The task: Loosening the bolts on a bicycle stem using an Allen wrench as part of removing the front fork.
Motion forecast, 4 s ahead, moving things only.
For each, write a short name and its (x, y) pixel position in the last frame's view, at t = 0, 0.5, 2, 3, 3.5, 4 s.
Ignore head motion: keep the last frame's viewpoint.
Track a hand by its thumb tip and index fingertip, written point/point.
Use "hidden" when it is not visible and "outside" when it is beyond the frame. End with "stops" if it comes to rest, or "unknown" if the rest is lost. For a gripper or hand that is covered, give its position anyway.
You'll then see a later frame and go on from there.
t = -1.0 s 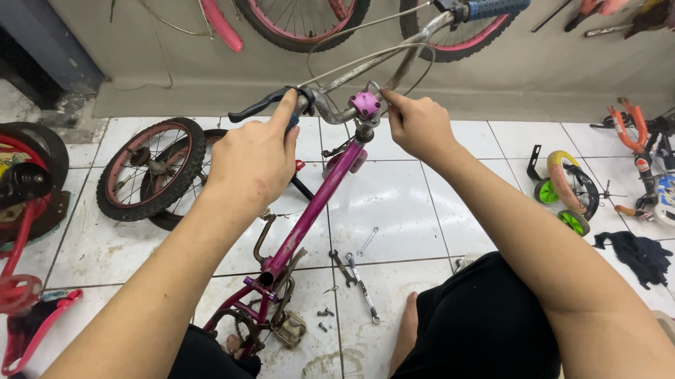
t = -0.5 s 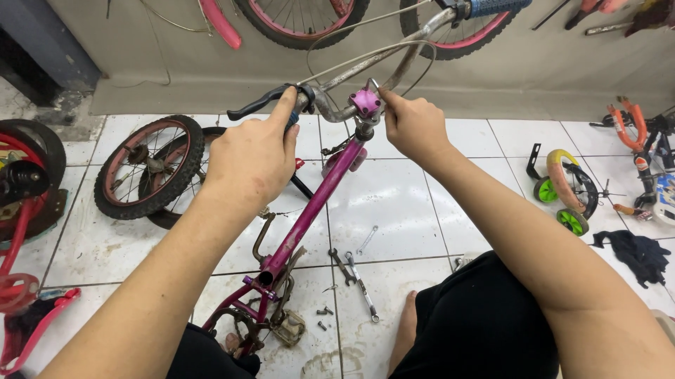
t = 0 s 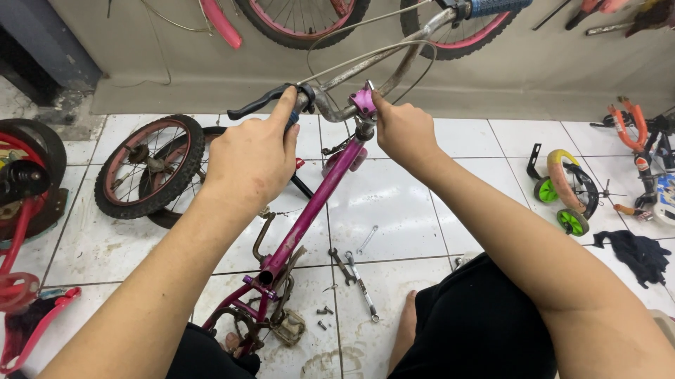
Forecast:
silver Allen wrench: (371, 87) (374, 88) (380, 89) (380, 84) (383, 86) (387, 89)
left hand: (292, 129)/(290, 95) (291, 131)/(289, 96) (294, 132)/(285, 112) (273, 149)/(284, 120) (288, 153)/(288, 122) (326, 151)/(299, 126)
right hand: (382, 112)/(374, 95) (384, 119)/(380, 97) (389, 100)/(395, 117) (395, 82)/(414, 102) (398, 85)/(415, 101) (406, 89)/(408, 107)

